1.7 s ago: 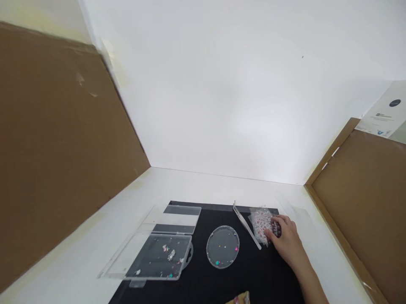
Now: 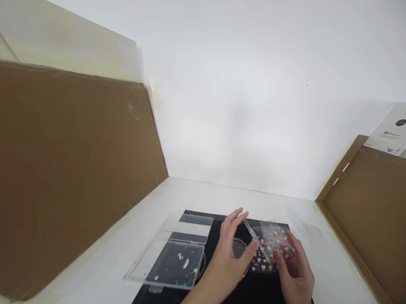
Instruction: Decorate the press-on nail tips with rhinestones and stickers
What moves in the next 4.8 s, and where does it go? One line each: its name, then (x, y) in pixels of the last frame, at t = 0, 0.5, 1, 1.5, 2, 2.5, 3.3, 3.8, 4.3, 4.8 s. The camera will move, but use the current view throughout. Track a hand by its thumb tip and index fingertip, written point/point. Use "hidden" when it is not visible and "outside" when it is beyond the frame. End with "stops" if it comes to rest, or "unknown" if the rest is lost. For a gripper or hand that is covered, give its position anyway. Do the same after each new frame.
clear nail sticker sheet with small colorful decals: (270, 251) (257, 260) (254, 258) (256, 270) (257, 265) (255, 259) (256, 269) (256, 270) (260, 272) (259, 273)
left hand: (255, 241)/(252, 219) (260, 249)/(260, 238) (259, 247)/(256, 232) (263, 256)/(261, 241) (260, 258)/(259, 243) (257, 256)/(262, 252) (257, 261)/(266, 259) (257, 262)/(264, 257) (261, 263)/(263, 257) (262, 272)/(262, 243)
right hand: (277, 248)/(287, 232) (272, 252)/(273, 239) (266, 253)/(262, 241) (268, 253)/(261, 243) (268, 253)/(262, 245) (268, 253)/(263, 248) (266, 257)/(261, 261) unknown

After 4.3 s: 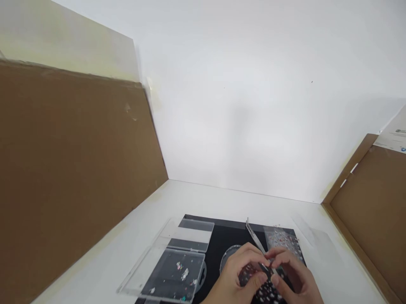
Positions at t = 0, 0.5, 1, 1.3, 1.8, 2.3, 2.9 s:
clear nail sticker sheet with small colorful decals: (266, 286) (265, 287) (264, 277) (263, 272) (263, 278) (261, 277) (259, 276)
left hand: (267, 275)/(269, 268) (268, 285)/(267, 252) (268, 280)/(270, 264) (264, 278)/(268, 263) (261, 274)/(267, 274) stops
right hand: (272, 272)/(269, 270) (273, 268)/(267, 255) (272, 268)/(265, 255) (275, 267)/(268, 262) (272, 270)/(269, 273) stops

